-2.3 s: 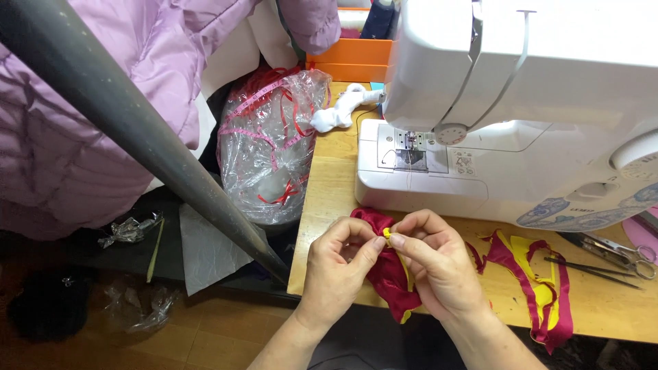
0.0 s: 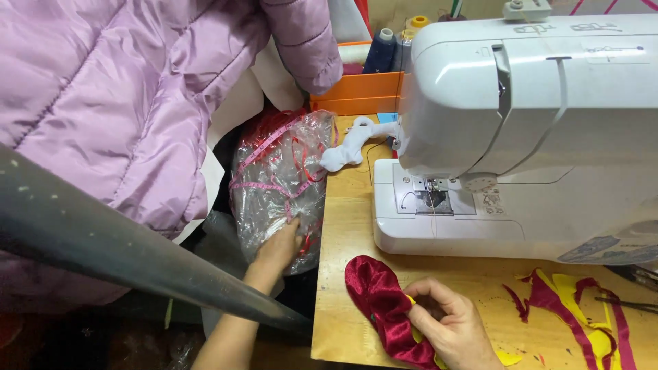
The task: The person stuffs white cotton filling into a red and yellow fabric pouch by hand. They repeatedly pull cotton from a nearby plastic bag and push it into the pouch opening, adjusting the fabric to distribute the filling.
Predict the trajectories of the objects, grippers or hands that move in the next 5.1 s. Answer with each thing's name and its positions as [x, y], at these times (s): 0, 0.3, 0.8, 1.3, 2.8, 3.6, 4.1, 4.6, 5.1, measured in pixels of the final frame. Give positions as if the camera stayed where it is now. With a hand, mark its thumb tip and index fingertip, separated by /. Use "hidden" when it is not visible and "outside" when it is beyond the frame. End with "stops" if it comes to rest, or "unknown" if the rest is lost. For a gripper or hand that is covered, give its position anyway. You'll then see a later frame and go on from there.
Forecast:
red and yellow fabric pouch: [389, 310] [387, 315] [399, 322] [414, 323] [487, 291] [498, 313] [514, 285] [487, 299] [513, 307]
small white cotton wad: hidden hidden [277, 266] [195, 330] [497, 335] outside [503, 352] [483, 365] outside
left hand: [280, 249]/[287, 234] [284, 257]/[283, 243] [269, 278]/[278, 256] [195, 345]/[171, 324] [497, 327]/[494, 319] [483, 316]/[485, 299] outside/[474, 281] [466, 321]/[458, 313] outside/[524, 354]
right hand: [407, 308]/[399, 300] [401, 311]/[399, 302] [415, 308]/[414, 299] [435, 301]/[437, 290] [509, 322]/[500, 312] [509, 359]/[510, 367] [518, 316]/[517, 314] [498, 355]/[497, 358] [517, 341]/[510, 336]

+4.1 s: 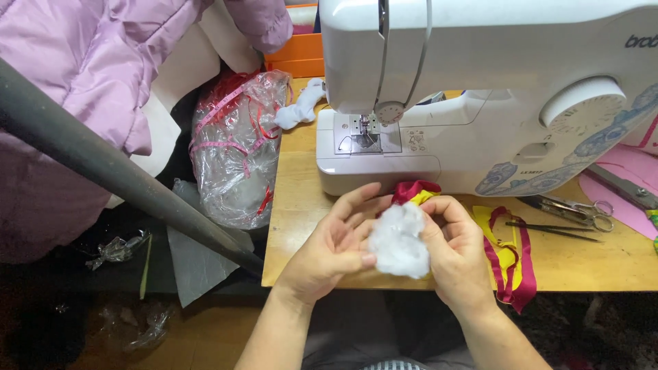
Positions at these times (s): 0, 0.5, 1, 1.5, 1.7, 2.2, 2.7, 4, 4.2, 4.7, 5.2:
red and yellow fabric pouch: [414, 194] [390, 203] [406, 205] [397, 209] [423, 216] [455, 221] [444, 234] [453, 201] [452, 205] [423, 221] [418, 218]
small white cotton wad: [399, 243] [384, 255] [400, 259] [388, 248] [395, 246] [419, 247] [407, 244] [440, 244] [426, 245] [417, 267] [431, 246]
left hand: [378, 253]/[377, 188] [377, 227]/[368, 218] [391, 276]/[404, 232] [388, 246]/[377, 223] [390, 242]/[379, 230] [435, 272]/[444, 258] [427, 245]/[396, 227] [431, 242]/[431, 236] [431, 239]/[428, 241] [407, 241]/[391, 233] [424, 249]/[408, 236]
right hand: [416, 218]/[417, 218] [392, 242]/[393, 246] [411, 234]/[409, 233] [403, 259]/[402, 261] [410, 258]/[411, 259] [439, 264]/[440, 261] [427, 274]/[427, 273] [450, 240]/[453, 242] [442, 248]/[442, 249] [429, 250]/[430, 255] [447, 243]/[445, 241]

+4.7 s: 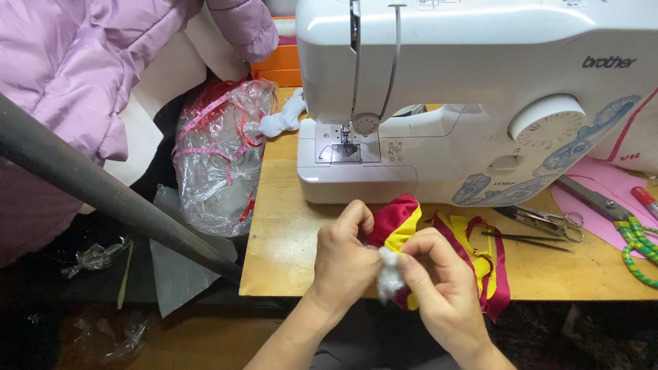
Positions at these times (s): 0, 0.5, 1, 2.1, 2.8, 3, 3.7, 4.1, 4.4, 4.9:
red and yellow fabric pouch: [395, 228] [389, 225] [398, 235] [406, 213] [380, 228] [384, 228] [383, 228] [388, 226] [391, 241] [397, 223]
small white cotton wad: [389, 273] [401, 253] [386, 269] [409, 247] [393, 264] [399, 257] hidden hidden hidden hidden
left hand: [380, 248]/[364, 240] [395, 256]/[379, 243] [388, 256]/[371, 248] [394, 274]/[413, 247] [383, 256]/[382, 264] [388, 254]/[391, 257] [389, 255]/[385, 268] [381, 252]/[386, 254] [370, 250]/[383, 231] [358, 237]/[354, 199]
right hand: [400, 257]/[400, 262] [418, 250]/[416, 248] [400, 273]/[402, 280] [416, 260]/[418, 257] [399, 271]/[399, 274] [402, 269]/[404, 270] [404, 265]/[402, 272] [404, 265]/[405, 268] [392, 271]/[397, 277] [436, 240]/[431, 241]

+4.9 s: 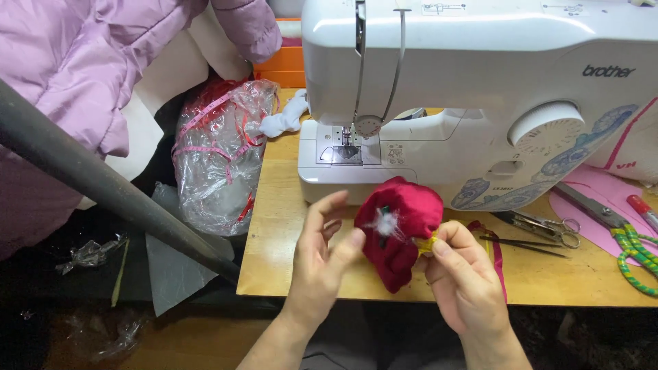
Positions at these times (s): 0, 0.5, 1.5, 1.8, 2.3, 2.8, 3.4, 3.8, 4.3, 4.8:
red and yellow fabric pouch: [399, 226] [384, 241] [377, 262] [374, 258] [375, 258] [389, 256] [386, 248] [355, 248] [351, 253] [350, 254]
left hand: [361, 239]/[357, 201] [368, 233]/[364, 209] [351, 225]/[364, 219] [351, 226]/[360, 216] [350, 227]/[365, 217] [388, 261]/[381, 254] [387, 265]/[386, 266] [345, 272]/[344, 259] [210, 214]/[219, 201] [249, 208]/[251, 183]
right hand: [437, 244]/[432, 244] [437, 255]/[441, 223] [430, 233]/[425, 235] [423, 244]/[419, 239] [397, 236]/[404, 229] [395, 253]/[417, 253] [390, 248]/[406, 248] [369, 242]/[366, 237] [373, 238]/[373, 237] [370, 240]/[372, 240]

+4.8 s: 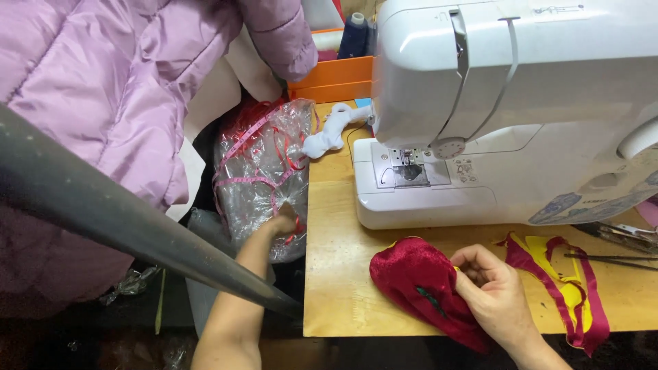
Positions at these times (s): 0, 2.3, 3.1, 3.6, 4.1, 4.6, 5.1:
red and yellow fabric pouch: [426, 288] [459, 295] [511, 266] [547, 247] [570, 227] [638, 219] [622, 217]
large white cotton clump: hidden hidden [546, 276] [513, 260] [503, 285] [558, 274] [535, 292]
medium white cotton clump: hidden hidden [433, 283] [433, 283] [433, 283] [430, 263] [408, 289]
right hand: [447, 270]/[449, 270] [483, 272]/[484, 270] [530, 276]/[543, 263] [585, 252]/[585, 252] [552, 243]/[541, 244] [645, 239]/[627, 235] [584, 235]/[582, 236]

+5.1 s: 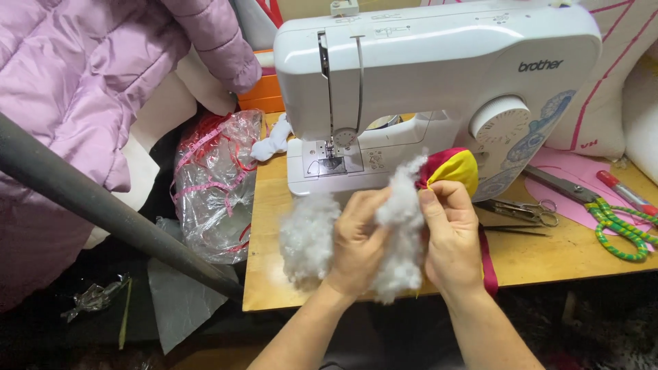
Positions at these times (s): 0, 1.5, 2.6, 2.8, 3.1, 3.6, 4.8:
red and yellow fabric pouch: [450, 172] [397, 185] [389, 186] [392, 185] [392, 191] [390, 191] [417, 180]
large white cotton clump: [399, 234] [395, 259] [392, 265] [396, 266] [392, 268] [377, 265] [386, 247]
left hand: [387, 221]/[393, 188] [383, 219]/[386, 213] [399, 222]/[395, 216] [396, 227]/[404, 219] [401, 215]/[388, 205] [378, 217]/[370, 208] [392, 215]/[370, 215]
right hand: [429, 188]/[430, 190] [411, 224]/[401, 218] [403, 224]/[405, 225] [408, 219]/[420, 220] [403, 209]/[424, 222] [395, 236]/[390, 222] [414, 212]/[415, 213]

